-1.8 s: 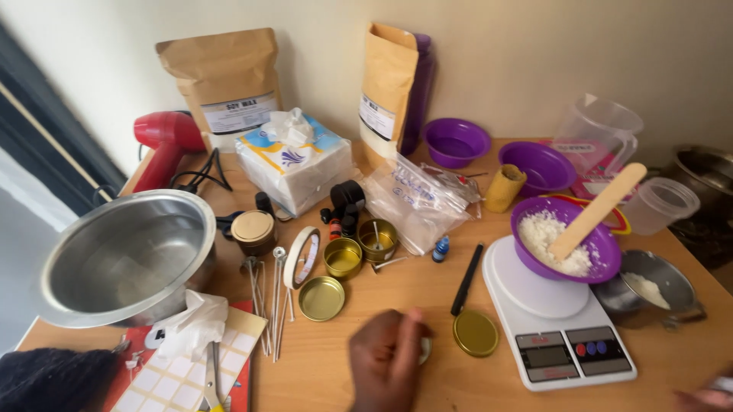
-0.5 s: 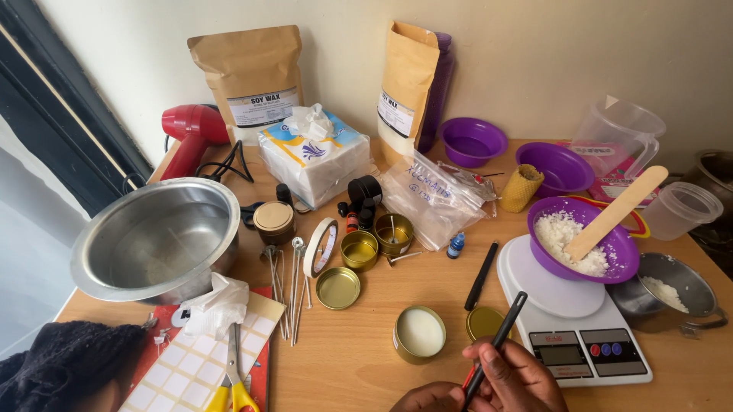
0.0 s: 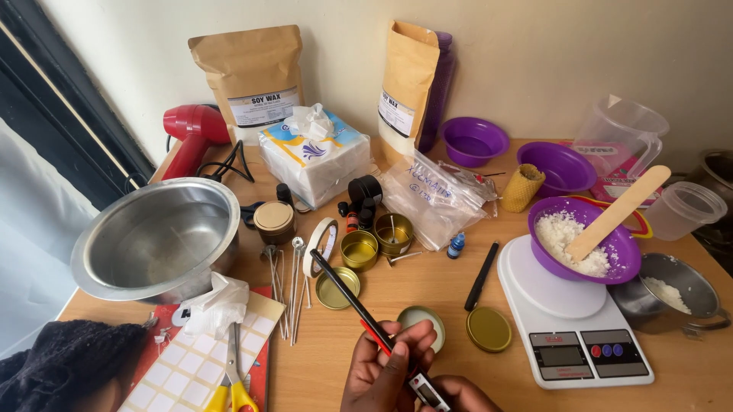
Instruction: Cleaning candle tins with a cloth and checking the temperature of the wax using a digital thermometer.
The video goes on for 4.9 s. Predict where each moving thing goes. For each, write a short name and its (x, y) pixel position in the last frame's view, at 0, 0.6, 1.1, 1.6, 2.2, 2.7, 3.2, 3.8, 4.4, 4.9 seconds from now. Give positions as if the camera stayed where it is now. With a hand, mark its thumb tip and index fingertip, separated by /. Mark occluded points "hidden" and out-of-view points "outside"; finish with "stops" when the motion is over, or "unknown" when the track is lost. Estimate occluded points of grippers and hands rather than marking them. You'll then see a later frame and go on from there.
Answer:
digital probe thermometer: (421, 387) (438, 385) (536, 368) (537, 365) (551, 239) (494, 251) (494, 261) (510, 269) (504, 269) (492, 270)
black probe cover with red clip: (356, 303) (290, 314) (263, 278) (295, 281) (303, 287) stops
gold tin filled with white wax: (420, 327) (420, 327) (420, 327) (420, 327) (420, 327) (420, 327) (420, 327) (430, 328) (436, 311) (435, 313)
left hand: (403, 348)/(401, 330) (310, 319)/(333, 315) (277, 297)/(284, 322) (308, 292)/(296, 285) (416, 271)/(425, 272) unknown

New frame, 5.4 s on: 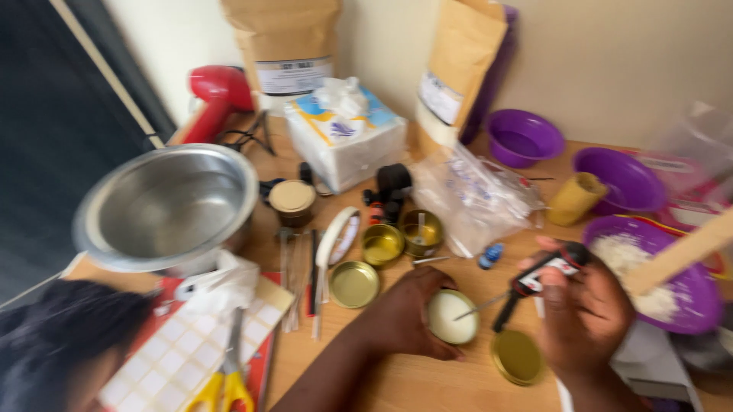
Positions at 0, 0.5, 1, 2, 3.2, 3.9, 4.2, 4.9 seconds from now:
digital probe thermometer: (531, 282) (535, 281) (523, 279) (513, 281) (512, 282) stops
right hand: (551, 273)/(549, 251) (559, 270)/(556, 248) (541, 273)/(545, 252) (529, 275)/(530, 255) (526, 278)/(529, 256) (524, 280)/(535, 256) (522, 281)/(530, 260) (517, 282)/(528, 259)

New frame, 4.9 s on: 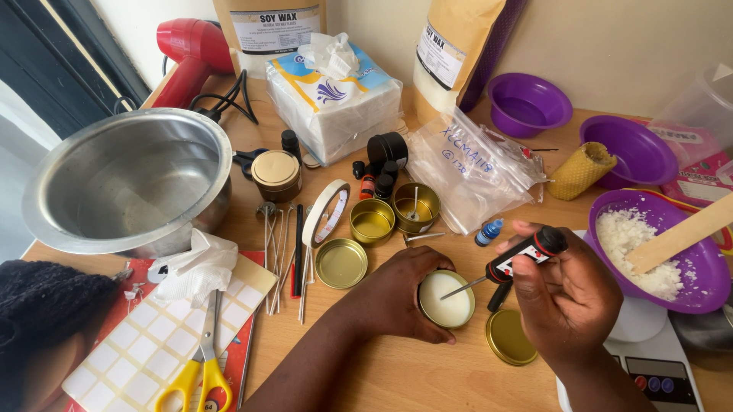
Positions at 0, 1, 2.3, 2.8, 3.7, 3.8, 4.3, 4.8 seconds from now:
digital probe thermometer: (507, 264) (503, 264) (499, 264) (496, 264) stops
right hand: (520, 263)/(533, 238) (513, 263)/(518, 232) (506, 260)/(511, 230) (505, 260)/(505, 231) (500, 261)/(506, 242) (501, 261)/(506, 241) (496, 264)/(503, 246) (500, 264)/(509, 243)

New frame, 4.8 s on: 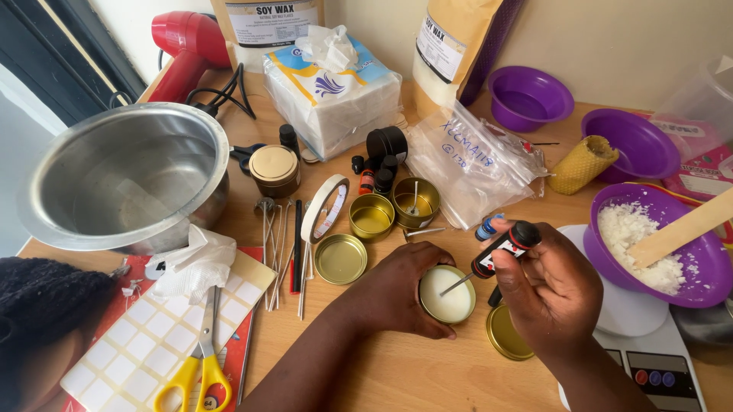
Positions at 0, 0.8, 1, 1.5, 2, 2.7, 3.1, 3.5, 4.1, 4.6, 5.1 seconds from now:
digital probe thermometer: (493, 260) (493, 260) (494, 260) (505, 256) (511, 255) (526, 256) (548, 256) (548, 242) (558, 197) (548, 195) (531, 185)
white tissue sheet: (195, 263) (195, 263) (195, 263) (195, 263) (195, 263) (195, 263) (195, 263) (195, 263) (195, 263) (201, 257) (352, 217)
left hand: (450, 339)/(453, 269) (450, 339)/(453, 269) (451, 340)/(453, 270) (451, 340)/(453, 270) (451, 339)/(453, 268) (452, 341)/(453, 268) (452, 341)/(454, 268) (452, 355)/(459, 262) (343, 274)/(338, 263) (189, 244)/(178, 237) (290, 185)/(284, 202)
right hand: (501, 260)/(510, 238) (502, 257)/(507, 236) (503, 256)/(509, 235) (516, 250)/(516, 223) (522, 251)/(531, 223) (545, 253)/(554, 226) (571, 249)/(577, 228) (572, 234)/(573, 209) (591, 191)/(578, 183) (576, 187)/(564, 189) (544, 198)/(553, 188)

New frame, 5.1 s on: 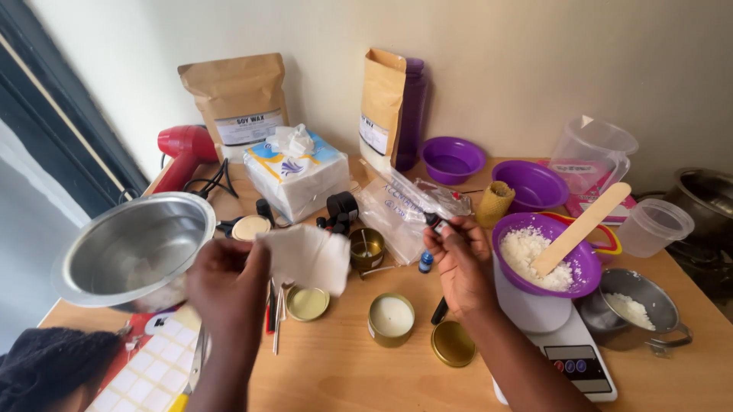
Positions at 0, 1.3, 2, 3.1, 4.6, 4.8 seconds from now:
digital probe thermometer: (438, 223) (391, 257) (393, 255) stops
white tissue sheet: (305, 259) (337, 240) (365, 250) (359, 247) (336, 245) (334, 241)
left hand: (257, 240)/(254, 252) (327, 230)/(321, 216) (360, 241)/(363, 235) (349, 233)/(351, 229) (326, 233)/(323, 222) (326, 232)/(320, 217)
right hand: (447, 231)/(453, 223) (397, 263)/(390, 248) (398, 264)/(394, 244) (401, 261)/(397, 243) stops

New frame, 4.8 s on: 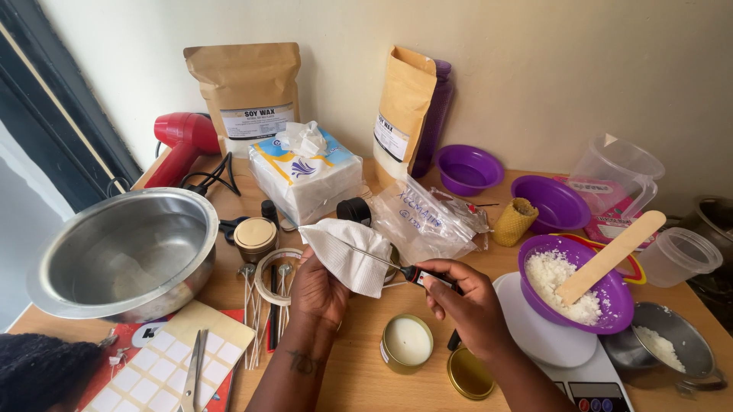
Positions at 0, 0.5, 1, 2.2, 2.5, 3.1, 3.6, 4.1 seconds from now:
digital probe thermometer: (419, 276) (417, 263) (423, 260) (420, 267) (437, 258) (425, 258) (414, 266) (430, 260)
white tissue sheet: (348, 254) (343, 248) (336, 249) (388, 265) (386, 263) (372, 249) (365, 255) (315, 246)
left hand: (340, 244)/(333, 226) (333, 242)/(322, 221) (325, 238)/(319, 221) (378, 250)/(379, 261) (366, 245)/(368, 241) (365, 247)/(370, 227) (361, 252)/(360, 244) (307, 233)/(312, 217)
right hand: (428, 280)/(417, 267) (429, 284)/(434, 260) (438, 280)/(441, 255) (426, 287)/(427, 264) (443, 279)/(452, 258) (433, 276)/(434, 249) (423, 286)/(423, 257) (439, 277)/(437, 252)

